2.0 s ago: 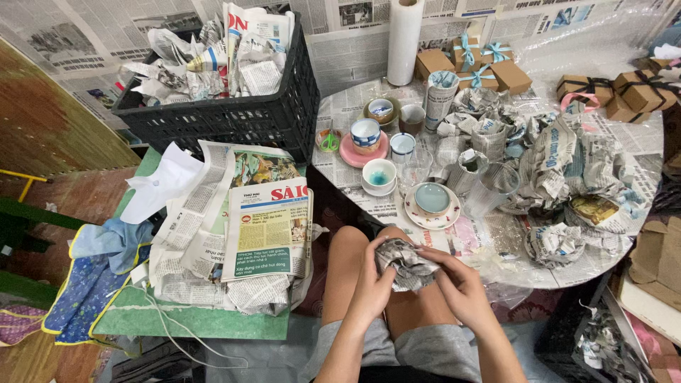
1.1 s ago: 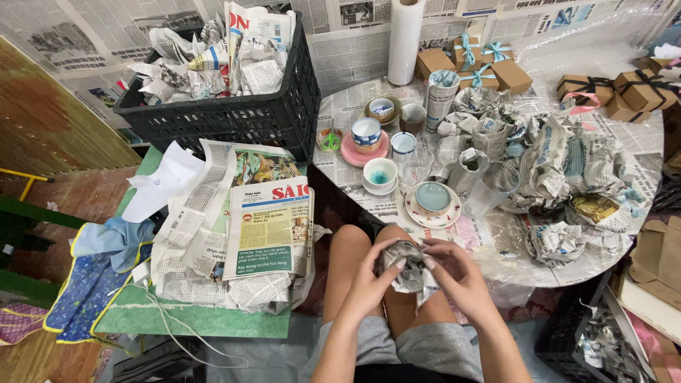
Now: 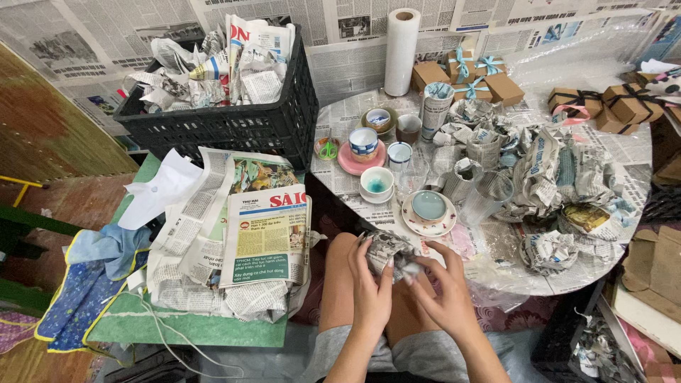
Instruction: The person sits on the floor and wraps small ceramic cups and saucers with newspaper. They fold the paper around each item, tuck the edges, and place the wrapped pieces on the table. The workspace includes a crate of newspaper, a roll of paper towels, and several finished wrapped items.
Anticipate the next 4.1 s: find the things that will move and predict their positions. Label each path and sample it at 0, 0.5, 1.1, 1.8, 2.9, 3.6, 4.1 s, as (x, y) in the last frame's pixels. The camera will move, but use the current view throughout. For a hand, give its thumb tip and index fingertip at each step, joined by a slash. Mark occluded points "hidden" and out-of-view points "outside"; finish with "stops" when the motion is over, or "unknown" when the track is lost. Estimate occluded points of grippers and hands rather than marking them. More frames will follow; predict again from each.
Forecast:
crumpled newspaper sheet: (390, 255) (396, 260) (394, 256) (406, 256) (416, 263) stops
left hand: (390, 262)/(368, 238) (372, 255)/(370, 240) (390, 266)/(372, 240) (412, 281)/(384, 237) (388, 274)/(397, 244) (376, 261)/(385, 239) (374, 261)/(388, 243)
right hand: (409, 283)/(417, 260) (432, 284)/(427, 276) (428, 278)/(420, 259) (429, 259)/(429, 259) (433, 266)/(430, 284) (437, 274)/(430, 288) (436, 274)/(425, 283)

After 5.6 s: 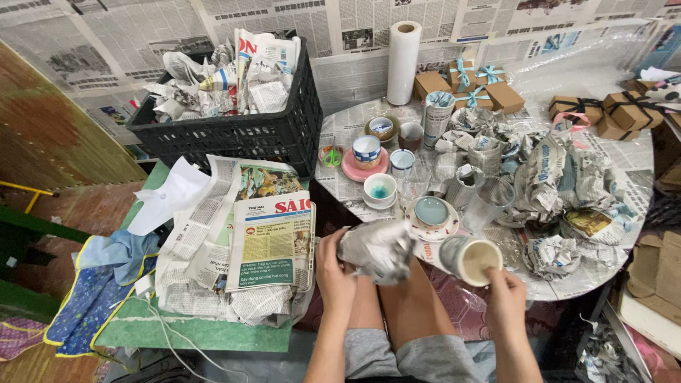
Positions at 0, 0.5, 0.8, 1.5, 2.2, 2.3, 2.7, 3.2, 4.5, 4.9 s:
cream ceramic cup: (471, 261) (488, 247) stops
crumpled newspaper sheet: (378, 251) (387, 249) (389, 252) (400, 242) (415, 252) (413, 259) (411, 245) (405, 264) (315, 178) (207, 82)
left hand: (350, 260)/(342, 232) (368, 260)/(368, 247) (372, 259)/(372, 247) (400, 274)/(376, 238) (393, 267)/(393, 254) (384, 261)/(388, 249) (393, 264)/(385, 250) (377, 265)/(374, 246) (312, 206)/(300, 180) (219, 96)/(199, 81)
right hand: (489, 270)/(476, 273) (497, 249)/(492, 266) (500, 247)/(496, 267) (422, 262)/(426, 236) (440, 265)/(430, 257) (445, 262)/(438, 252) (424, 277)/(439, 252) (431, 283)/(420, 266) (325, 185)/(328, 163) (311, 137)/(312, 119)

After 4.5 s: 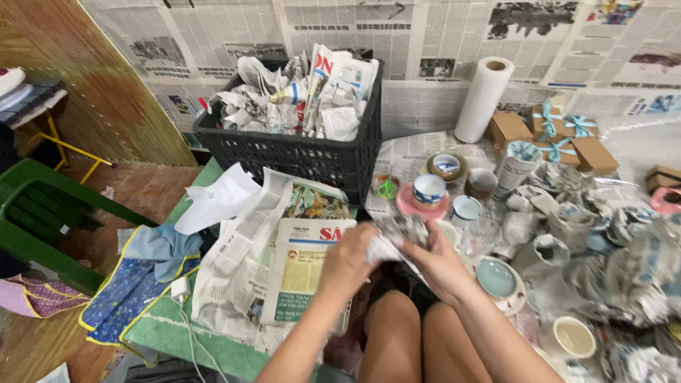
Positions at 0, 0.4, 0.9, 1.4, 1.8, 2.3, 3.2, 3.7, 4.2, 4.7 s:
crumpled newspaper sheet: (394, 238) (292, 104) (275, 118) (291, 114) stops
newspaper sheet with long blue headline: (651, 250) (651, 250) (651, 250) (651, 250) (661, 279) (655, 267) (488, 277) (454, 284) (398, 268) (388, 270)
clear stemmed glass: hidden hidden hidden hidden hidden hidden hidden hidden (486, 339) (551, 255)
left hand: (379, 261)/(373, 231) (299, 115)/(283, 97) (305, 123)/(292, 129) (422, 185)/(419, 160) (571, 282)/(579, 265) (599, 295)/(606, 279) (470, 298)/(435, 277) (456, 305)/(455, 298) (402, 288)/(396, 277) (388, 282)/(393, 277)
right hand: (400, 244)/(406, 217) (391, 182)/(396, 162) (402, 202)/(403, 191) (533, 273)/(536, 257) (638, 299)/outside (655, 289)/outside (520, 331)/(519, 316) (492, 320)/(479, 313) (486, 314)/(472, 313) (530, 253)/(533, 263)

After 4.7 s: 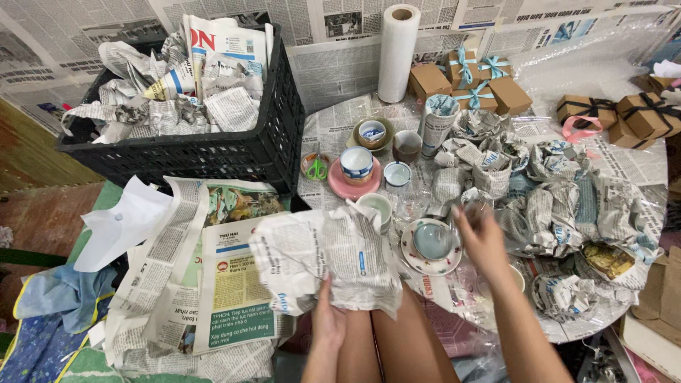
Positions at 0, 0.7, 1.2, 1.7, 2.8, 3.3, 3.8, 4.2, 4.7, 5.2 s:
newspaper sheet with long blue headline: (328, 261) (341, 259) (336, 255) (388, 292) (388, 284) (333, 204) (213, 78) (224, 71) (228, 92) (231, 91)
clear stemmed glass: (470, 215) (426, 171) stops
left hand: (325, 278)/(333, 268) (340, 278)/(349, 277) (339, 274)/(345, 266) (351, 292)/(355, 265) (330, 285)/(332, 271) (271, 237)/(230, 220) (246, 117)/(229, 74) (259, 125)/(244, 98) (248, 125)/(246, 106) (282, 112)/(275, 97)
right hand: (454, 214)/(461, 221) (427, 181)/(432, 164) (428, 168)/(441, 152) (400, 261)/(381, 239) (429, 265)/(420, 242) (377, 193)/(374, 176) (236, 63)/(218, 22) (243, 108)/(229, 78) (369, 176)/(361, 164) (560, 212)/(562, 193)

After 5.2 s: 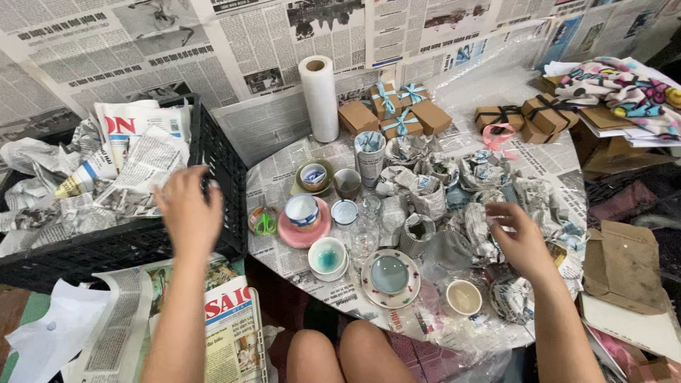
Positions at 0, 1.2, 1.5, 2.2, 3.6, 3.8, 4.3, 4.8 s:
newspaper sheet with dark photo and blue lettering: (484, 223) (511, 208) (474, 251) (403, 314) (409, 325) (421, 316) (467, 290) (436, 304)
clear stemmed glass: hidden hidden hidden hidden hidden hidden (343, 357) (213, 283)
left hand: (213, 182)/(203, 169) (432, 269)/(431, 252) (446, 278)/(445, 251) (406, 321)/(389, 288) (374, 334)/(368, 311) (363, 324)/(375, 310) (333, 326)/(338, 325) (200, 275)/(202, 255)
right hand: (492, 226)/(490, 208) (525, 207)/(543, 199) (496, 254)/(489, 238) (417, 316)/(409, 310) (452, 303)/(439, 292) (479, 293)/(463, 279) (540, 276)/(525, 265) (496, 267)/(483, 257)

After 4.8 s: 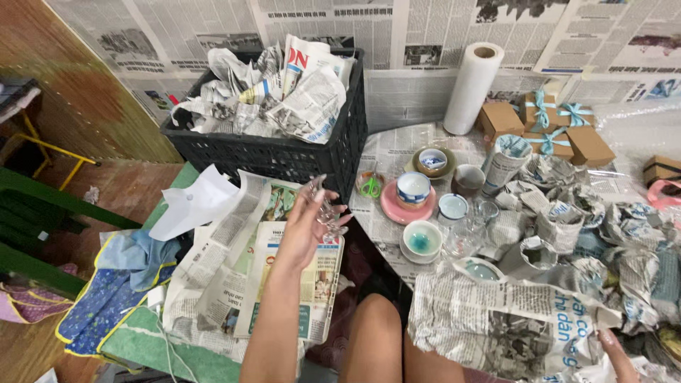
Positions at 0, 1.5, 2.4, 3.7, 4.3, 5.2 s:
newspaper sheet with dark photo and blue lettering: (509, 328) (425, 259) (421, 302) (287, 114) (275, 100) (275, 100)
clear stemmed glass: (325, 211) (354, 273) (351, 266) (310, 267) (358, 248) (479, 206)
left hand: (319, 199)/(323, 184) (371, 267)/(368, 254) (382, 277)/(365, 265) (327, 254)/(321, 257) (371, 248)/(364, 234) (485, 212)/(486, 200)
right hand: (610, 319)/(594, 304) (470, 277)/(461, 266) (492, 275)/(464, 248) (274, 137)/(280, 137) (346, 239)/(342, 210) (517, 183)/(518, 162)

